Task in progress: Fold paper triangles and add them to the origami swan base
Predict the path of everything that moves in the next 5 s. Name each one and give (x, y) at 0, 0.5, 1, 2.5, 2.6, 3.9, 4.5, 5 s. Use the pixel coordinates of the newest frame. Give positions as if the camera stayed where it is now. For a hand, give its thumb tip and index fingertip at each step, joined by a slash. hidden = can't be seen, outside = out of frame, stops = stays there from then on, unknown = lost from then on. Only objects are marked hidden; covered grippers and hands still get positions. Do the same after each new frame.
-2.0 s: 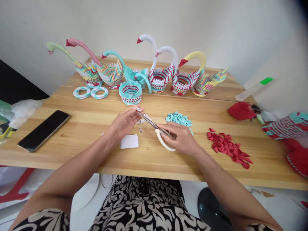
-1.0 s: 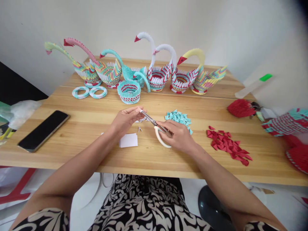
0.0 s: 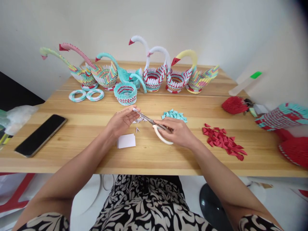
scissors with cream handles: (154, 123) (154, 122) (154, 122) hidden (192, 105) stops
small folded white paper triangle: (135, 110) (136, 111) (137, 111) (136, 110) (138, 113) (144, 117) stops
left hand: (132, 108)/(136, 106) (135, 108)/(137, 107) (137, 109)/(138, 109) (135, 108)/(135, 109) (137, 109)/(137, 112) (143, 117)/(144, 117) (143, 118)/(144, 119) (142, 117)/(143, 120)

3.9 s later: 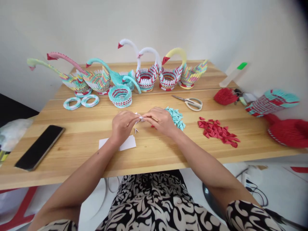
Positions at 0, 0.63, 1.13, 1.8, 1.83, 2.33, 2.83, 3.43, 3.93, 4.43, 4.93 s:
white paper slip: (128, 143) (128, 143) (128, 143) (128, 143) (128, 143) (128, 143) (128, 143) (127, 144) (141, 124) (141, 120) (143, 118)
left hand: (140, 118)/(141, 118) (140, 119)/(141, 120) (139, 119)/(140, 121) (136, 115)/(136, 117) (134, 114)/(134, 117) (127, 113)/(125, 119) (127, 113)/(126, 119) (133, 116)/(133, 120) (138, 117)/(139, 120) (139, 116)/(136, 117) (144, 122)/(144, 120)
right hand: (143, 118)/(142, 118) (144, 119)/(142, 119) (143, 120)/(142, 120) (147, 113)/(143, 109) (148, 112)/(144, 106) outside (129, 146)/(130, 146) (129, 147)/(132, 148) (141, 119)/(142, 121) (147, 120)/(146, 120) (147, 119)/(146, 110)

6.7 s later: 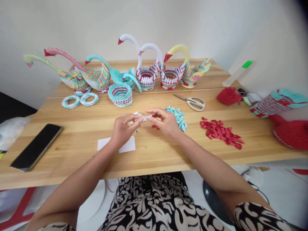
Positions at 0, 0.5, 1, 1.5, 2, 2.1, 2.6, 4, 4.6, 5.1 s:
right hand: (147, 118)/(144, 112) (148, 119)/(143, 112) (147, 120)/(142, 112) (146, 124)/(140, 114) (151, 118)/(146, 113) (150, 120)/(145, 121) (150, 121)/(145, 125) (147, 119)/(147, 119) stops

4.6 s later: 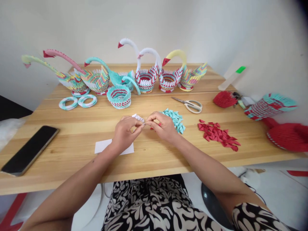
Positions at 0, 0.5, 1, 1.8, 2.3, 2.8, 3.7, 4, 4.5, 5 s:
white paper slip: (144, 124) (145, 125) (144, 121) (143, 120) (140, 118) (141, 119) (142, 119) (142, 118) (141, 118) (144, 122)
left hand: (143, 125)/(142, 129) (145, 126)/(143, 130) (144, 123)/(141, 123) (144, 122)/(142, 117) (142, 121)/(140, 116) (142, 120)/(144, 123) (143, 122)/(143, 126) stops
right hand: (146, 122)/(146, 124) (146, 120)/(146, 122) (146, 121)/(143, 118) (146, 121)/(144, 118) (148, 122)/(142, 120) (149, 123)/(143, 127) (146, 119)/(148, 121) (146, 119)/(148, 119) (144, 122)/(143, 113) (146, 120)/(143, 116)

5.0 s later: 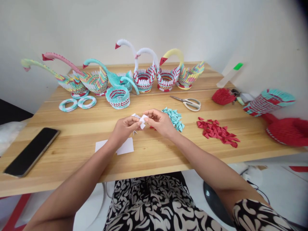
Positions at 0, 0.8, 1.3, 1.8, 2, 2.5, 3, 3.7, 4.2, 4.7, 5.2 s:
left hand: (145, 123)/(142, 125) (140, 121)/(138, 124) (141, 121)/(139, 124) (140, 120)/(138, 124) (141, 120)/(140, 123) (142, 120)/(140, 124) (144, 124)/(143, 127) (142, 121)/(140, 124) (144, 124)/(142, 128) (143, 120)/(141, 126) (143, 121)/(141, 125)
right hand: (144, 119)/(142, 115) (146, 120)/(141, 124) (145, 120)/(142, 121) (147, 120)/(141, 124) (148, 119)/(142, 124) (146, 116)/(142, 118) (144, 119)/(147, 123) (143, 120)/(146, 125) (142, 120)/(146, 122) (145, 121)/(140, 119) (143, 120)/(145, 125)

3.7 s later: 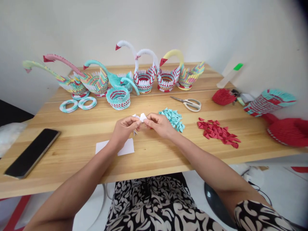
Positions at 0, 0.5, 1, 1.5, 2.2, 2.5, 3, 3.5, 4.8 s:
white paper slip: (143, 118) (145, 119) (144, 122) (141, 124) (141, 122) (140, 123) (138, 123) (140, 126) (144, 121)
right hand: (143, 121)/(147, 125) (143, 121)/(146, 123) (145, 121)/(141, 120) (144, 121)/(146, 126) (144, 120)/(143, 122) (143, 121)/(144, 124) (145, 122)/(143, 123) (145, 124)/(144, 127) (145, 120)/(147, 123)

